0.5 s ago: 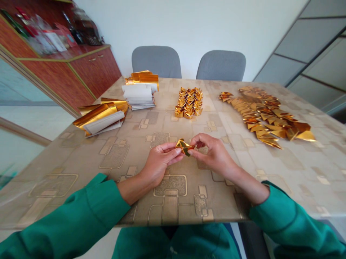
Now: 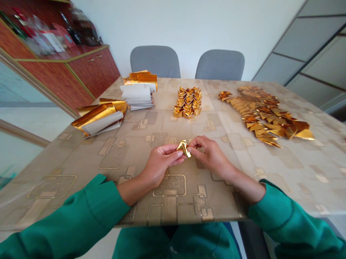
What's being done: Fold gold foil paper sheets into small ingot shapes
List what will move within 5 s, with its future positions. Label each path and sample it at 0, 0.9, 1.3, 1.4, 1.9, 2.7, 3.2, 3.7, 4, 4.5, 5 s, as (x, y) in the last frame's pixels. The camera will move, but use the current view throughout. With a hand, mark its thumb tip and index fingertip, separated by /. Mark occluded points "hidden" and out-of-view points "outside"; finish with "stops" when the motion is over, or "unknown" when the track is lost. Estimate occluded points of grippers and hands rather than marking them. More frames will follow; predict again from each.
left hand: (186, 152)/(185, 148) (184, 150)/(179, 148) (180, 146)/(175, 145) (180, 147)/(175, 145) (183, 149)/(178, 146) (180, 145)/(177, 145) (181, 145)/(178, 144) (185, 150)/(183, 150) (186, 153)/(186, 154) (183, 152)/(181, 155) (183, 154)/(181, 158)
right hand: (188, 148)/(190, 152) (186, 149)/(189, 154) (184, 152)/(189, 157) (183, 153)/(189, 158) (187, 150)/(195, 155) (187, 150)/(191, 153) (186, 150)/(191, 154) (191, 141)/(187, 153) (188, 150)/(193, 157) (192, 150)/(197, 156) (193, 149)/(201, 159)

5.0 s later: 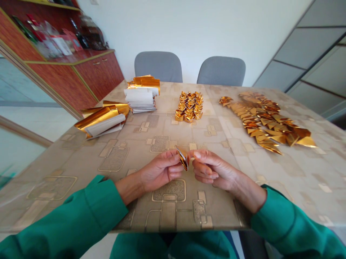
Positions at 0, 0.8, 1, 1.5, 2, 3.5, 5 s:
left hand: (183, 158)/(182, 163) (185, 159)/(185, 160) (184, 157)/(184, 153) (182, 155)/(183, 148) (188, 161)/(182, 157) (184, 161)/(181, 155) (186, 158)/(186, 153)
right hand: (194, 154)/(202, 164) (193, 155)/(200, 163) (192, 153)/(200, 162) (191, 157)/(195, 164) (188, 160)/(193, 166) (186, 155)/(190, 164) (190, 151)/(194, 160)

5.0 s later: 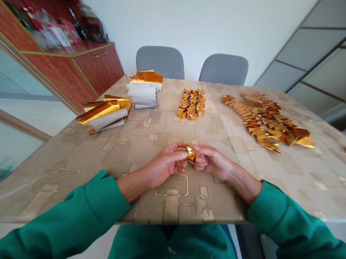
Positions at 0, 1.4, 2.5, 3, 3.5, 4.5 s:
small gold foil ingot: (190, 154) (188, 144) (206, 115) (200, 116) stops
gold foil sheet with white back: hidden hidden hidden hidden (107, 118) (129, 113)
left hand: (190, 154)/(190, 149) (187, 151)/(181, 144) (185, 154)/(184, 148) (165, 131)/(168, 131) (105, 128)/(106, 133) (128, 117)/(126, 122)
right hand: (193, 147)/(197, 156) (189, 151)/(189, 147) (204, 118)/(201, 115) (208, 130)/(206, 130) (201, 142)/(199, 143) (196, 148)/(193, 141)

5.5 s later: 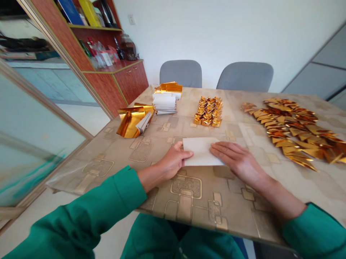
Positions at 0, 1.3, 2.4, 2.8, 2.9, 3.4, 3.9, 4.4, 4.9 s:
gold foil sheet with white back: (202, 151) (206, 158) (202, 157) (202, 157) (202, 157) (203, 156) (203, 156) (203, 157) (200, 154)
left hand: (195, 154)/(193, 143) (199, 175)/(206, 162) (204, 197)/(205, 165) (203, 195)/(205, 166) (204, 195)/(205, 166) (203, 192)/(205, 165) (181, 188)/(188, 164) (186, 164)/(187, 164) (187, 163)/(185, 163)
right hand: (222, 156)/(209, 150) (210, 155)/(213, 159) (212, 153)/(216, 157) (212, 153)/(216, 156) (214, 152)/(215, 150) (211, 178)/(211, 165) (217, 177)/(214, 167) (221, 171)/(217, 166) (193, 163)/(196, 162)

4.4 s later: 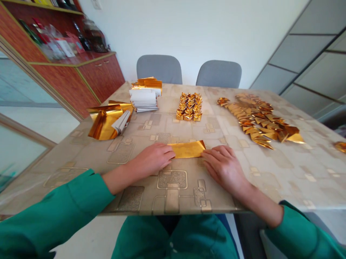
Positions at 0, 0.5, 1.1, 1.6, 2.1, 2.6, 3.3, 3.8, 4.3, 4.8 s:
left hand: (171, 159)/(173, 159) (172, 157)/(171, 158) (174, 161)/(174, 160) (174, 154)/(169, 156) (173, 154)/(167, 154) (177, 159)/(179, 159) (170, 163)/(177, 159) (175, 162)/(182, 156) (174, 165)/(186, 161) (175, 157)/(184, 156)
right hand: (203, 161)/(199, 157) (178, 157)/(181, 156) (184, 160)/(186, 162) (184, 155)/(189, 160) (185, 154)/(189, 159) (186, 155)/(189, 158) (191, 176)/(185, 159) (190, 175)/(184, 159) (209, 161)/(201, 155) (202, 155)/(195, 153)

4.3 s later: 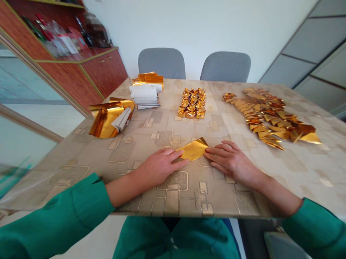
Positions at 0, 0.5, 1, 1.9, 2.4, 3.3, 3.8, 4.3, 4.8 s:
gold foil sheet with white back: (192, 150) (192, 149) (191, 146) (198, 147) (183, 160) (182, 157) stops
left hand: (175, 165)/(187, 161) (176, 156)/(185, 155) (174, 145)/(180, 147) (180, 136)/(184, 137) (185, 149)/(189, 153) (171, 165)/(176, 164) (172, 183)/(177, 178) (172, 186)/(176, 178) (167, 184)/(175, 177)
right hand: (211, 162)/(204, 156) (205, 156)/(197, 153) (204, 150)/(198, 149) (201, 153)/(200, 150) (190, 177)/(180, 173) (178, 164)/(181, 163) stops

